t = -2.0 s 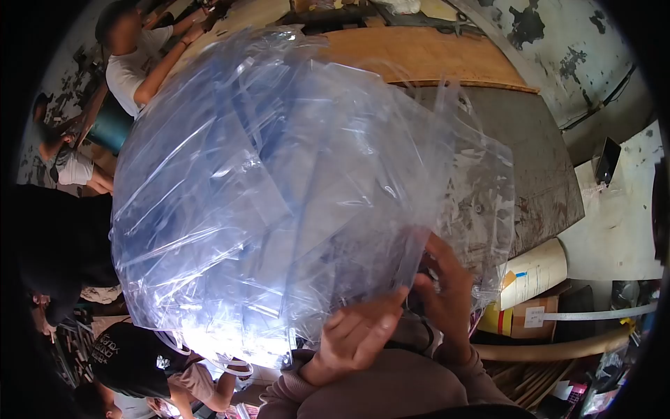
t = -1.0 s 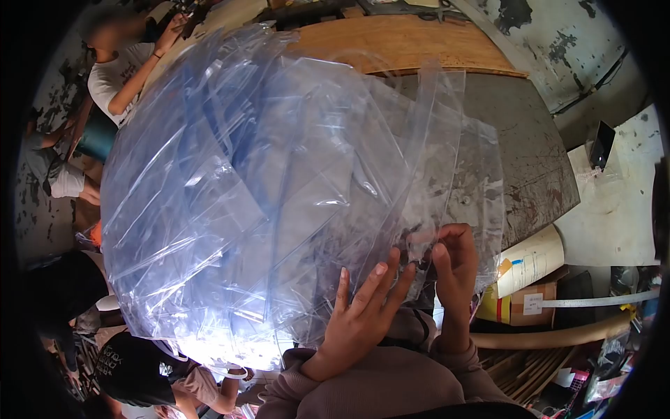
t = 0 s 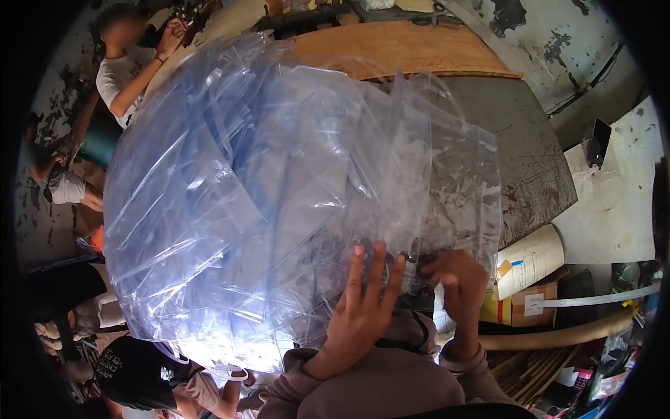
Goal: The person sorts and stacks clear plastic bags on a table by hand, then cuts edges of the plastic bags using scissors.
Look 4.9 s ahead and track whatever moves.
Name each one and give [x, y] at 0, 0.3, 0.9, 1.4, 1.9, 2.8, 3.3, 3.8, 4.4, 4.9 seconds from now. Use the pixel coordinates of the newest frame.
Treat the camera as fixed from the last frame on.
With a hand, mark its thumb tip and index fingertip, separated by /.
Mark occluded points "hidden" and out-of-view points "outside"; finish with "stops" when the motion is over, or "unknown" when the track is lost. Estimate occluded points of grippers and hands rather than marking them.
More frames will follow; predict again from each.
clear plastic bag with handles: [431, 194] [436, 201] [432, 194] [438, 200] [445, 207] [446, 220] [453, 180] [423, 195] [464, 162] [462, 161]
left hand: [374, 289]/[394, 260] [377, 287]/[402, 260] [382, 284]/[400, 260] [402, 306]/[412, 285] [415, 326]/[420, 313] [365, 303]/[356, 272] [336, 291]/[296, 252] [364, 316]/[344, 235] [465, 300]/[479, 273] [456, 295]/[476, 283]
right hand: [427, 277]/[433, 275] [442, 174]/[458, 178] [432, 205]/[440, 214] [413, 228]/[409, 234] [433, 233]/[419, 240] [512, 260]/[518, 244] [529, 246]/[547, 219] [424, 302]/[469, 236] [495, 287]/[501, 235] [490, 282]/[497, 236]

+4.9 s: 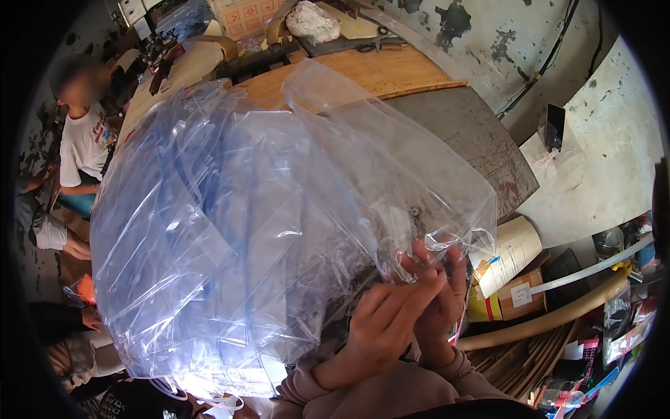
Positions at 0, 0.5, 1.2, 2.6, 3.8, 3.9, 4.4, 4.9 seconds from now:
clear plastic bag with handles: [398, 176] [413, 152] [417, 159] [480, 153] [476, 151] [473, 151] stops
clear plastic bag with handles: hidden hidden hidden hidden hidden hidden [143, 250] [152, 261]
left hand: [414, 296]/[427, 282] [412, 288]/[406, 264] [400, 283]/[405, 267] [394, 276]/[396, 266] [332, 373]/[339, 361] [311, 397]/[306, 385] [156, 305]/[132, 276] [241, 314]/[239, 296]
right hand: [445, 279]/[446, 236] [490, 230]/[490, 194] [485, 228]/[484, 199] [527, 230]/[502, 204] [433, 155]/[430, 140] [436, 158]/[431, 143] [419, 246]/[412, 222] [361, 282]/[349, 266]

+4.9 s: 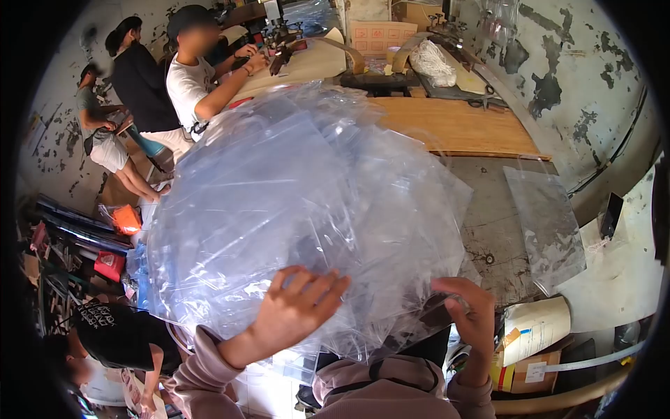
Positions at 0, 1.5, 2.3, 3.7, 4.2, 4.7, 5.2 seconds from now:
clear plastic bag with handles: [267, 220] [332, 239] [326, 246] [326, 245] [331, 245] [354, 241] [347, 245]
left hand: [330, 298]/[340, 280] [351, 342]/[367, 311] [362, 344]/[370, 307] [353, 304]/[371, 294] [425, 339]/[426, 311] [386, 347]/[380, 307] [374, 352]/[374, 312]
right hand: [444, 300]/[440, 283] [434, 284]/[415, 277] [429, 294]/[428, 291] [407, 314]/[413, 299] [431, 296]/[424, 278] [384, 324]/[373, 290] [389, 264]/[372, 227]

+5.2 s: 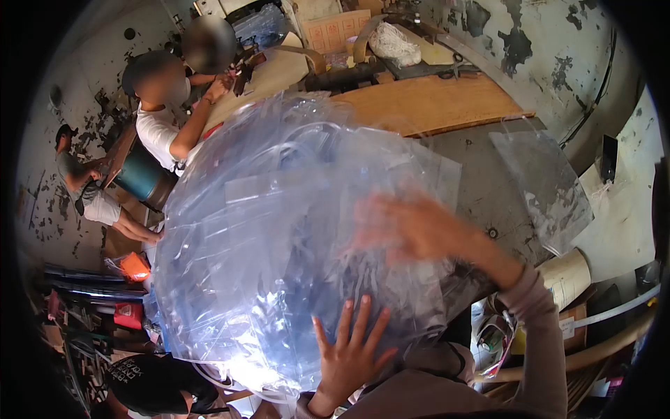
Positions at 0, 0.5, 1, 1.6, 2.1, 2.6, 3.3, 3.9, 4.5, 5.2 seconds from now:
clear plastic bag with handles: [340, 253] [332, 253] [353, 253] [423, 239] [419, 246] [417, 249] [418, 245] [423, 235] [433, 225] [436, 228]
left hand: [393, 351]/[384, 313] [397, 347]/[388, 308] [315, 342]/[276, 320] [391, 341]/[397, 333] [359, 332]/[312, 306] [364, 335]/[316, 315] [364, 342]/[333, 325] [381, 335]/[344, 309] [433, 329]/[418, 302] [432, 341]/[425, 316]
right hand: [388, 263]/[361, 231] [354, 150]/[361, 114] [350, 266]/[324, 224] [398, 316]/[387, 309] [407, 312]/[397, 315] [409, 309]/[402, 314] [411, 307]/[405, 313] [415, 301]/[405, 308] [421, 278]/[405, 280] [432, 311]/[424, 275]

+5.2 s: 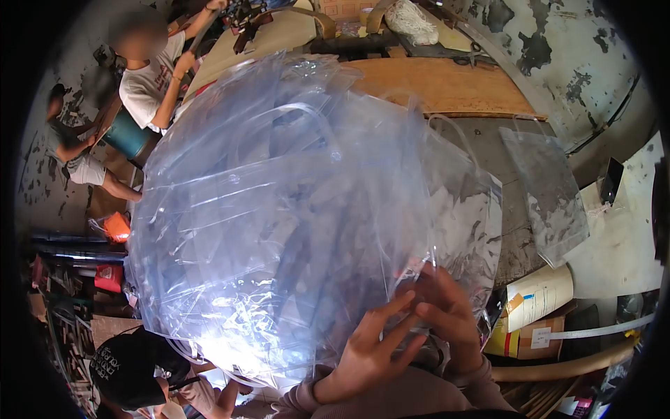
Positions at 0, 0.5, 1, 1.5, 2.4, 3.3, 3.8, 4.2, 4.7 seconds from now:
clear plastic bag with handles: [438, 218] [592, 197] [560, 177] [546, 185] [543, 182] [540, 178] stops
left hand: [417, 340]/[414, 312] [399, 325]/[391, 287] stops
right hand: [423, 309]/[417, 267] [645, 256]/[647, 206] [564, 228]/[558, 196] [536, 235]/[539, 208] [565, 232]/[575, 232] [560, 236]/[568, 225] [560, 234]/[569, 224] [558, 232]/[567, 223] [556, 229]/[565, 222]

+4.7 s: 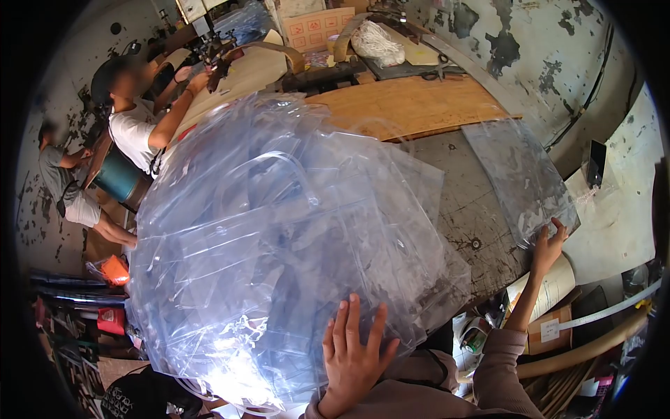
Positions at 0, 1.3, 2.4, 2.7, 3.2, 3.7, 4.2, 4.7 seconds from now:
clear plastic bag with handles: [270, 293] [270, 293] [288, 290] [294, 281] [290, 276] [291, 274] [297, 273] [326, 278]
right hand: [545, 227]/[553, 217] [543, 226]/[552, 219] [414, 313]/[412, 304] [418, 322]/[411, 317] [407, 322]/[397, 320] [413, 320]/[413, 301] [420, 321]/[416, 307] [454, 295]/[452, 286]

